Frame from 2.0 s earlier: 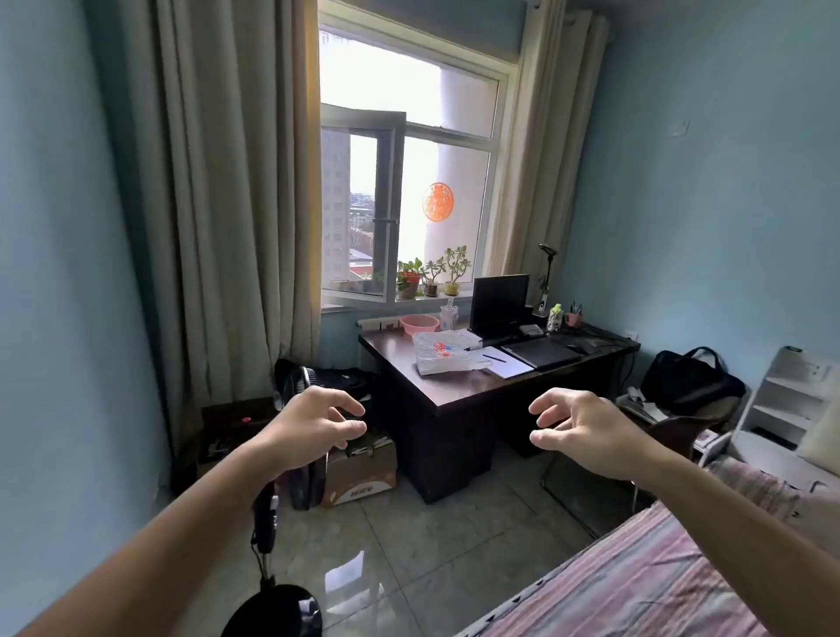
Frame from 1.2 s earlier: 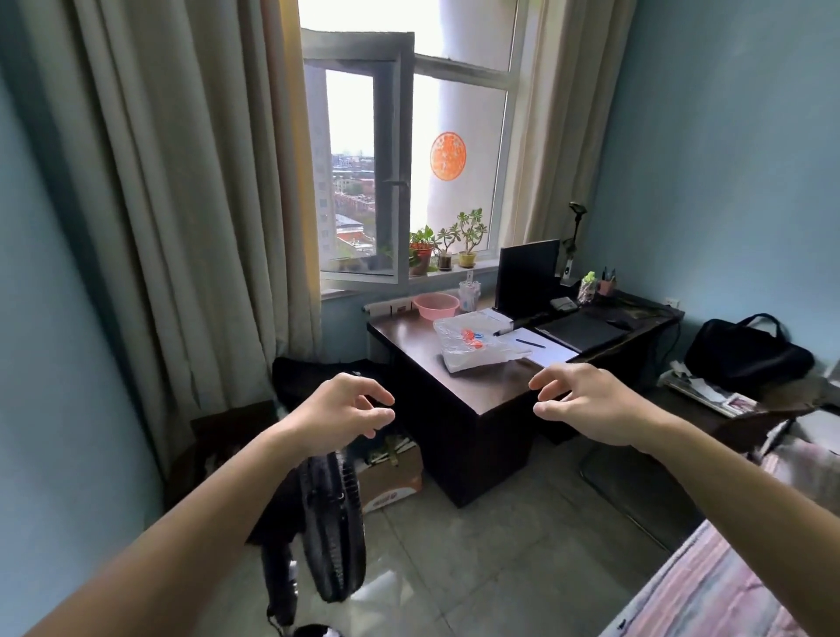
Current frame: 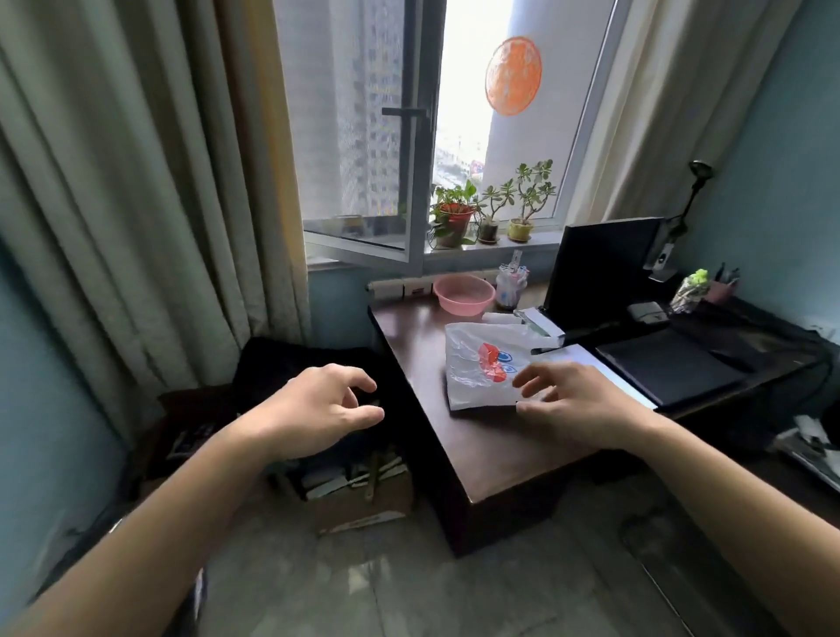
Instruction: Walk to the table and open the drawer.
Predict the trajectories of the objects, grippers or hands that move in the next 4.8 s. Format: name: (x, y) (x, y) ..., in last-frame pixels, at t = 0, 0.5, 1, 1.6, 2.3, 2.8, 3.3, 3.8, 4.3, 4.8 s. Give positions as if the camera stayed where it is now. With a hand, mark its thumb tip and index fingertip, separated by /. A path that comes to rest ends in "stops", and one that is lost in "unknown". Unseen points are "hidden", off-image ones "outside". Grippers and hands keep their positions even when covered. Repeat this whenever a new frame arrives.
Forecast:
dark wooden cabinet door: (509, 520) (509, 520) (509, 520) (509, 520) (509, 520) (509, 520) (509, 520) (510, 508) (520, 520) (535, 583)
left hand: (386, 412)/(380, 390) (487, 352)/(473, 345) (528, 315)/(515, 310) (584, 385)/(569, 383) (584, 492)/(568, 484) (596, 549)/(566, 530) (556, 539)/(537, 523) (551, 533)/(541, 522) (569, 530)/(546, 509) (600, 581)/(567, 552)
right hand: (516, 406)/(511, 388) (572, 342)/(561, 329) (571, 306)/(561, 299) (622, 365)/(605, 361) (607, 482)/(595, 473) (640, 528)/(624, 505) (599, 510)/(590, 490) (578, 494)/(574, 476) (587, 511)/(587, 499) (618, 615)/(614, 607)

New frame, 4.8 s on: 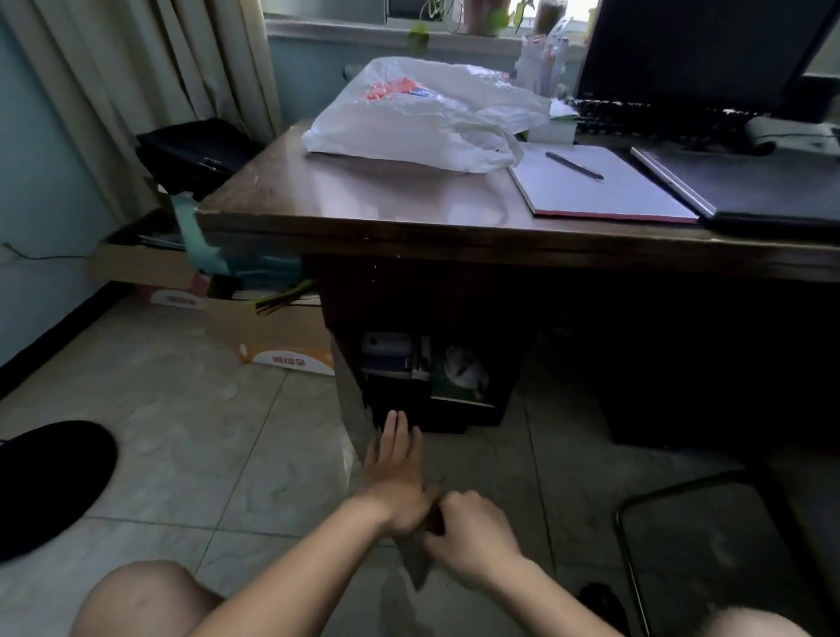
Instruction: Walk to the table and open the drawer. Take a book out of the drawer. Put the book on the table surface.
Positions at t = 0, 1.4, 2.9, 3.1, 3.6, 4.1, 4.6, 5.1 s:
dark wooden cabinet door: (374, 460) (305, 388) stops
green book with white flower cover: (461, 373) (461, 373) (457, 398) (446, 404) (433, 430) (459, 316) (429, 214) (423, 182)
left hand: (438, 477)/(414, 420) (415, 427)/(413, 428) (428, 432)/(427, 417) (411, 449)/(406, 421) (382, 499)/(389, 460) (387, 399)/(404, 356) (365, 253)/(372, 234) (370, 217)/(367, 200)
right hand: (423, 529)/(437, 523) (481, 441)/(486, 433) (483, 431)/(501, 436) (486, 433)/(478, 453) (489, 463)/(476, 485) (551, 362)/(520, 388) (490, 227)/(476, 248) (474, 201)/(468, 210)

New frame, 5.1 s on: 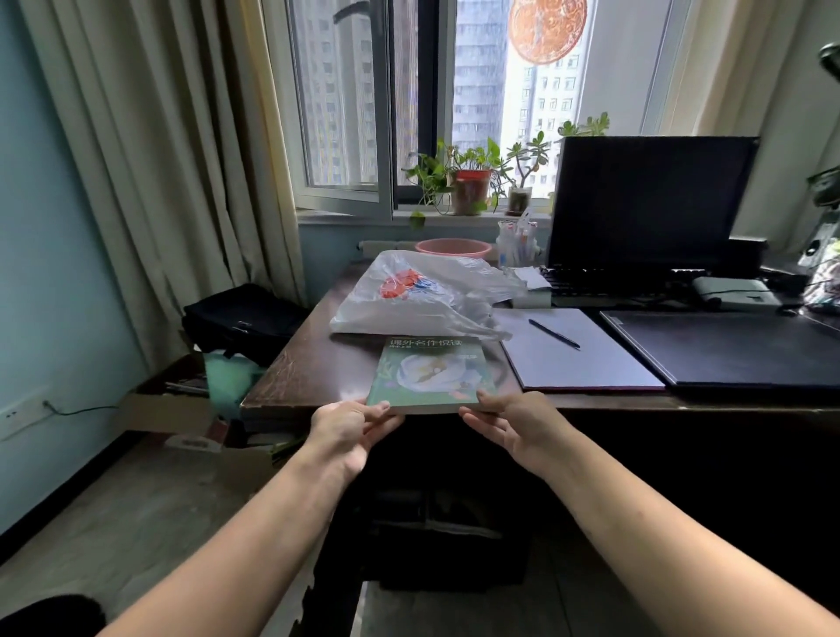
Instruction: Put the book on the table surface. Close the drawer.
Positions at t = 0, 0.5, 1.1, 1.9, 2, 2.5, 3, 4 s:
dark wooden cabinet door: (333, 571) (333, 571) (333, 571) outside outside outside (436, 580) (445, 520)
left hand: (390, 413)/(388, 402) (398, 393)/(393, 399) (380, 408)/(380, 413) (311, 618)/outside (313, 620)/outside (401, 614)/(402, 628) (463, 550)/(446, 553) (471, 529)/(464, 520)
right hand: (473, 398)/(469, 403) (479, 394)/(479, 406) (485, 396)/(487, 413) (446, 626)/(443, 618) outside outside (519, 595)/(520, 615) (531, 477)/(544, 500)

